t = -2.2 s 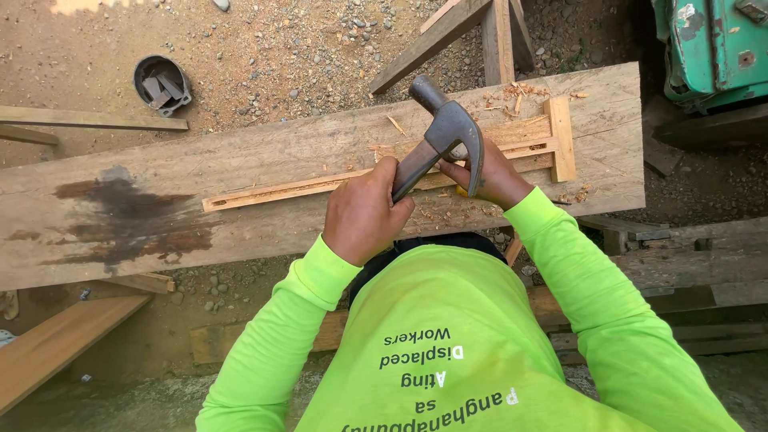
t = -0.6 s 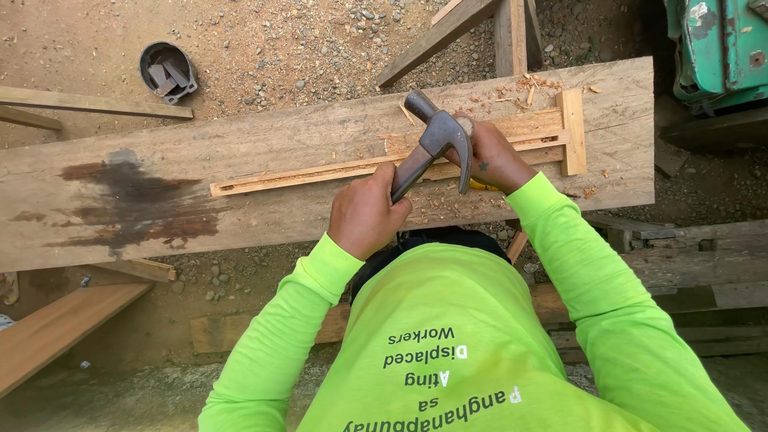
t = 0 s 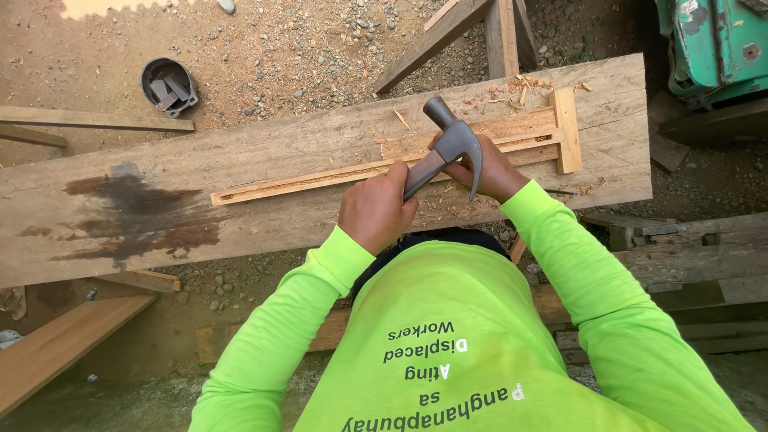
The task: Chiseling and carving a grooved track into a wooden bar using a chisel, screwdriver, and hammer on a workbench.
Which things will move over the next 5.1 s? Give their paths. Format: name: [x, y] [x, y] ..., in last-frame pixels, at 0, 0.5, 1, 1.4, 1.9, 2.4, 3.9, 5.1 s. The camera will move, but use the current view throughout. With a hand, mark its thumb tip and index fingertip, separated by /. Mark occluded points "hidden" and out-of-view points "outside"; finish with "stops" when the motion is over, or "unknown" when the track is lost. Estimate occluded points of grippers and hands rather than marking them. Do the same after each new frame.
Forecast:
steel claw hammer: [437, 160] [426, 163] [414, 142] [417, 158] [417, 150] [406, 158] [397, 148] [389, 160]
wide chisel with dark handle: hidden hidden [443, 145] [440, 150] [437, 154] hidden [423, 147] hidden
left hand: [414, 200]/[400, 186] [404, 203]/[392, 191] [401, 190]/[382, 175] [399, 196]/[384, 184] [402, 190]/[384, 174] [389, 199]/[375, 189] [380, 197]/[361, 187] [376, 204]/[361, 196]
right hand: [440, 168]/[436, 149] [431, 168]/[432, 151] [426, 157]/[431, 129] [425, 166]/[427, 154] [425, 169]/[430, 157] [414, 166]/[413, 148] [409, 161]/[410, 128] [393, 168]/[391, 149]

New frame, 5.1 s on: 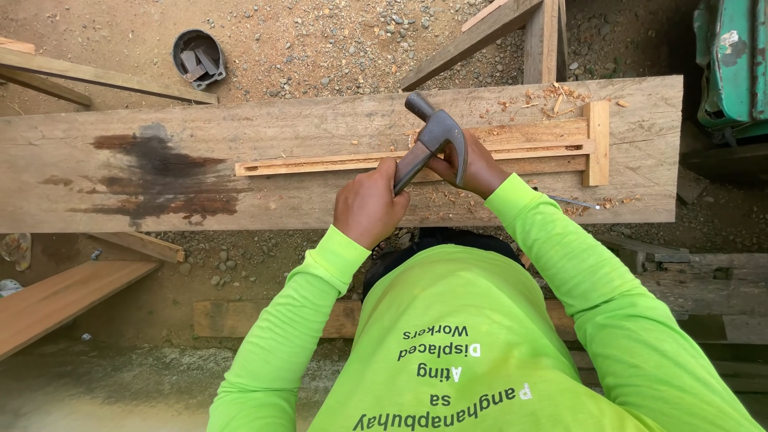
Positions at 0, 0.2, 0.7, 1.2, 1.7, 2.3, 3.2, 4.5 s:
steel claw hammer: [421, 152] [420, 156] [422, 145] [379, 205] [346, 285] [362, 293] [377, 300] [371, 224]
wide chisel with dark handle: hidden hidden [436, 166] [436, 190] [437, 209] [426, 214] stops
yellow-handled screwdriver: [564, 200] [564, 200] [564, 200] [564, 200] [564, 200] [562, 167] [485, 107] [477, 82]
left hand: [402, 194]/[389, 185] [400, 195]/[385, 187] [402, 192]/[386, 180] [378, 244]/[366, 237] [351, 309]/[345, 307] [373, 312]/[366, 310] [392, 316]/[387, 314] [387, 234]/[383, 230]
right hand: [421, 162]/[422, 144] [431, 156]/[428, 138] [428, 162]/[424, 145] [416, 223]/[408, 198] [431, 217]/[438, 193] [484, 206]/[482, 190] [390, 196]/[402, 179] [395, 184]/[405, 167]

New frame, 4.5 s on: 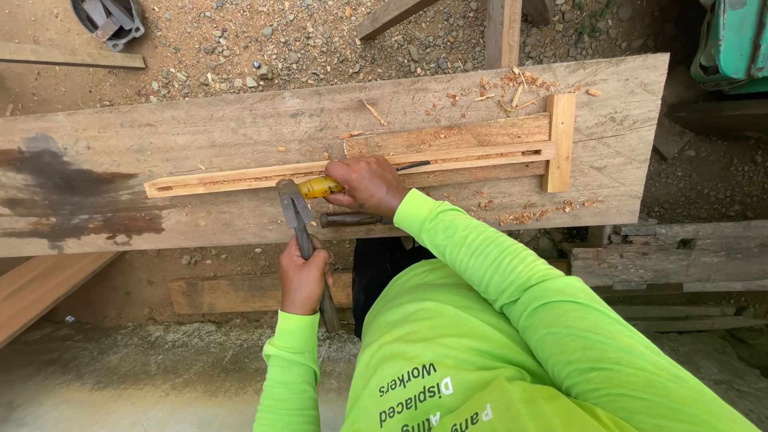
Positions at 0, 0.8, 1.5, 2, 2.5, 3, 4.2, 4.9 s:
steel claw hammer: [306, 242] [307, 237] [295, 231] [302, 242] [279, 254] [273, 224] [300, 230] [299, 228]
yellow-handled screwdriver: [354, 180] [349, 184] [342, 184] [350, 187] [323, 126] [332, 106] [338, 117] [346, 114]
left hand: [324, 252]/[320, 248] [326, 246]/[321, 242] [319, 236]/[312, 235] [324, 248]/[319, 246] [303, 261]/[296, 256] [297, 237]/[292, 228] [317, 244]/[312, 238] [321, 236]/[315, 231]
right hand: [327, 199]/[337, 178] [324, 196]/[330, 176] [324, 197]/[328, 177] [323, 196]/[332, 177] [301, 185]/[310, 166] [305, 179]/[314, 156] [316, 188]/[324, 167] [318, 184]/[327, 163]

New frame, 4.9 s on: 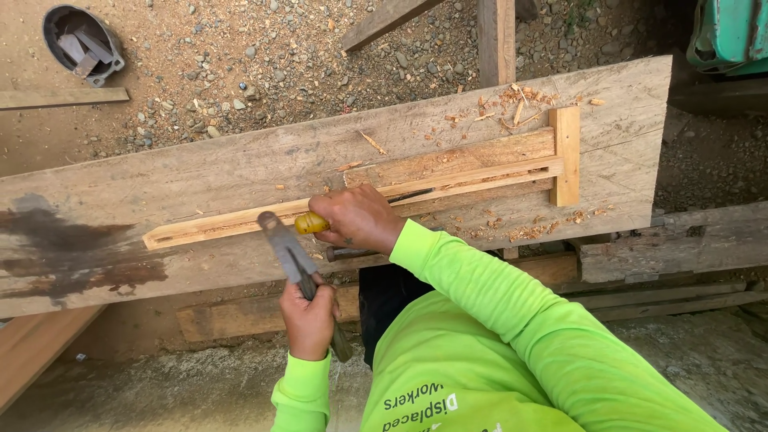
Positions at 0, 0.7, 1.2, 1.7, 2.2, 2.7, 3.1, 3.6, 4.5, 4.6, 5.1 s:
steel claw hammer: [305, 281] [302, 277] [306, 275] [311, 265] [305, 265] [305, 261] [315, 263] [316, 310] [377, 402] [376, 409] [359, 394]
yellow-handled screwdriver: [354, 210] [359, 209] [362, 210] [366, 207] [361, 208] [362, 204] [372, 204] [430, 223] [601, 242] [629, 261] [653, 251]
left hand: [328, 285]/[322, 281] [326, 281]/[317, 276] [327, 278]/[321, 277] [329, 274]/[325, 272] [329, 269]/[322, 267] [327, 265]/[322, 266] [334, 271]/[329, 272] [336, 313]/[331, 313] [386, 394]/[387, 400] [386, 405]/[386, 411] [365, 384]/[367, 386]
right hand: [320, 236]/[327, 214] [324, 235]/[330, 212] [328, 232]/[332, 213] [324, 228]/[332, 212] [325, 227]/[329, 212] [326, 226]/[332, 211] [329, 225]/[333, 210] [391, 236]/[383, 206] [576, 239]/[597, 227] [602, 250]/[620, 245] [662, 214]/[661, 218]

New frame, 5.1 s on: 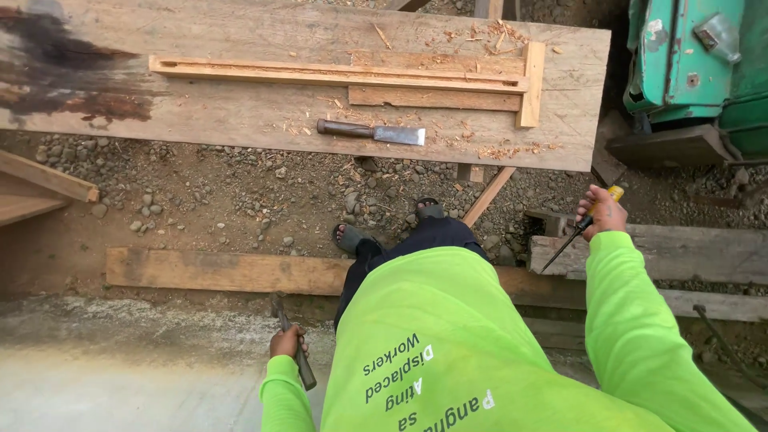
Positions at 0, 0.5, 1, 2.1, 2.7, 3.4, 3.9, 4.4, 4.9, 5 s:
steel claw hammer: [289, 335] [365, 390] [357, 387] [353, 312] [346, 285] [271, 277] [265, 285] [293, 251] [264, 256] [257, 257]
yellow-handled screwdriver: [587, 222] [575, 180] [574, 196] [589, 213] [586, 210] [496, 162] [510, 150] [504, 136] [516, 138] [523, 135]
left hand: [300, 326]/[301, 330] [378, 387]/[377, 392] [369, 383]/[368, 390] [365, 315]/[362, 321] [357, 277]/[355, 283] [284, 279]/[279, 287] [280, 286]/[275, 294] [301, 252]/[292, 264] unknown
right hand: [595, 186]/[594, 193] [569, 142]/[566, 145] [561, 158]/[561, 163] [579, 176]/[576, 185] [571, 180]/[569, 188] [464, 169]/[456, 118] [507, 158]/[524, 118] [464, 145]/[469, 101] [481, 137]/[487, 102] [485, 127]/[493, 100]

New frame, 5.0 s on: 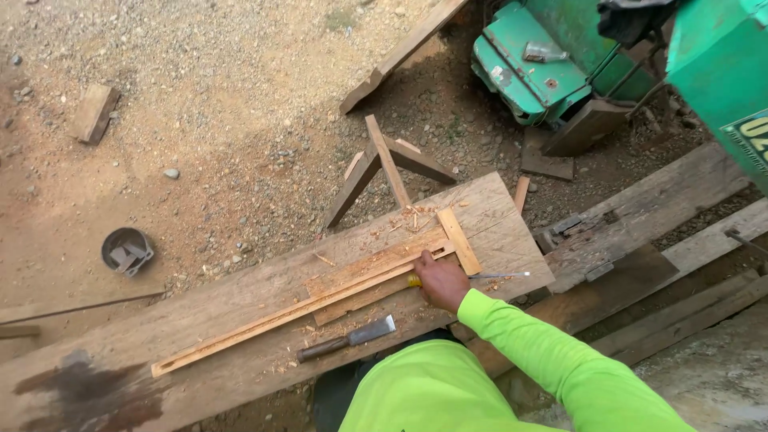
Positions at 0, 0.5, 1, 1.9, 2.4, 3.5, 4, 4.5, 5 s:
steel claw hammer: outside outside outside outside outside outside outside [260, 400] [265, 385]
yellow-handled screwdriver: [458, 278] [313, 322] [316, 312] [346, 288] [361, 293] [304, 319] [304, 315] stops
left hand: [307, 396]/[303, 406] outside outside outside outside outside outside [288, 399]/[284, 397] [283, 391]/[278, 389]
right hand: [424, 290]/[417, 265] [283, 354]/[286, 330] [283, 345]/[286, 323] [311, 313]/[319, 295] [337, 320]/[336, 300] [273, 352]/[280, 333] [276, 348]/[282, 329] [272, 340]/[281, 325] [273, 339]/[281, 324]

